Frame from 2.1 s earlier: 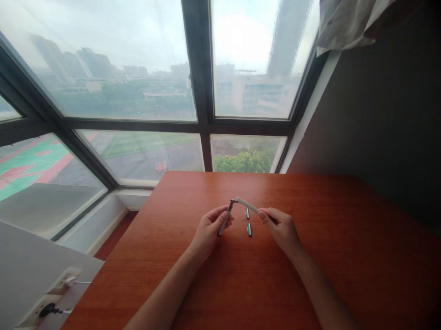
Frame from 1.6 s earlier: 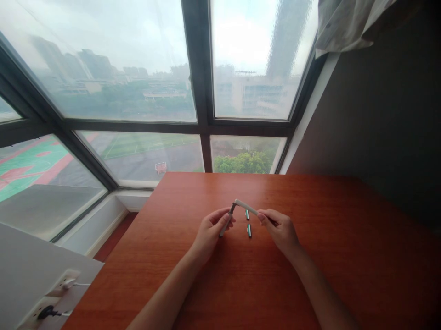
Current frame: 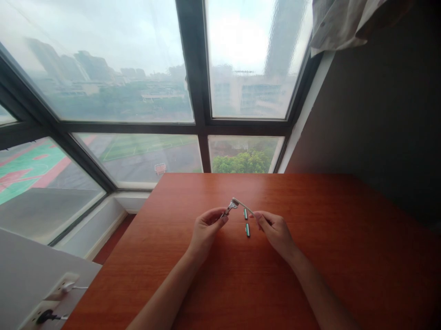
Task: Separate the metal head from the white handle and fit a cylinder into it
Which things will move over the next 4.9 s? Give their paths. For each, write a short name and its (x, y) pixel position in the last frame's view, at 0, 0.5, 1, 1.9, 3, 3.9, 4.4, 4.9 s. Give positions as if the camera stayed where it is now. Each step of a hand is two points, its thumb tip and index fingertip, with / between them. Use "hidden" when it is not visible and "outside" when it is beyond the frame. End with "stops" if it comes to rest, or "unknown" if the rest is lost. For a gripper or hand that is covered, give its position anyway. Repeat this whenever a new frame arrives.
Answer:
white toothbrush: (252, 213) (251, 214) (252, 212) (256, 211) (285, 215) (285, 223) (284, 222) (282, 220)
right hand: (256, 214)/(249, 219) (257, 215)/(250, 221) (256, 215)/(252, 216) (262, 212)/(258, 218) (287, 215)/(288, 217) (283, 216)/(284, 216) (281, 212)/(281, 208) (250, 237)/(244, 226)

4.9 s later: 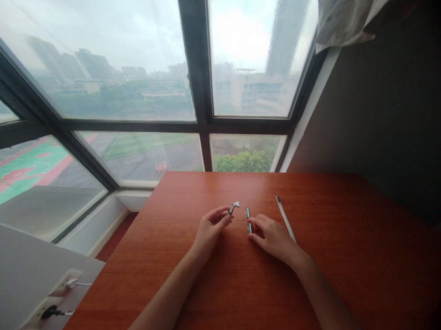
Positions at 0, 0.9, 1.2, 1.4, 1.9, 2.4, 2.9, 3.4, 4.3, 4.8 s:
metal razor handle: (229, 213) (236, 218) (239, 220) (239, 220) (240, 220) (239, 222) (239, 222) (240, 224) stops
black and green razor cartridge: (249, 227) (253, 214) (253, 216) (254, 216) (254, 217) (255, 217) (256, 218) (258, 220) (259, 223) (259, 224)
left hand: (233, 218)/(232, 208) (238, 224)/(237, 215) (241, 228)/(241, 219) (241, 228)/(242, 219) (242, 228)/(243, 220) (241, 229)/(243, 220) (241, 230)/(245, 220) (242, 231)/(246, 221) (244, 231)/(248, 225) (243, 233)/(248, 225)
right hand: (252, 236)/(247, 224) (257, 219)/(252, 207) (258, 222)/(252, 209) (257, 222)/(251, 210) (255, 226)/(251, 210) (256, 228)/(253, 210) (259, 230)/(254, 210) (260, 232)/(255, 211) (262, 237)/(258, 214) (261, 237)/(257, 214)

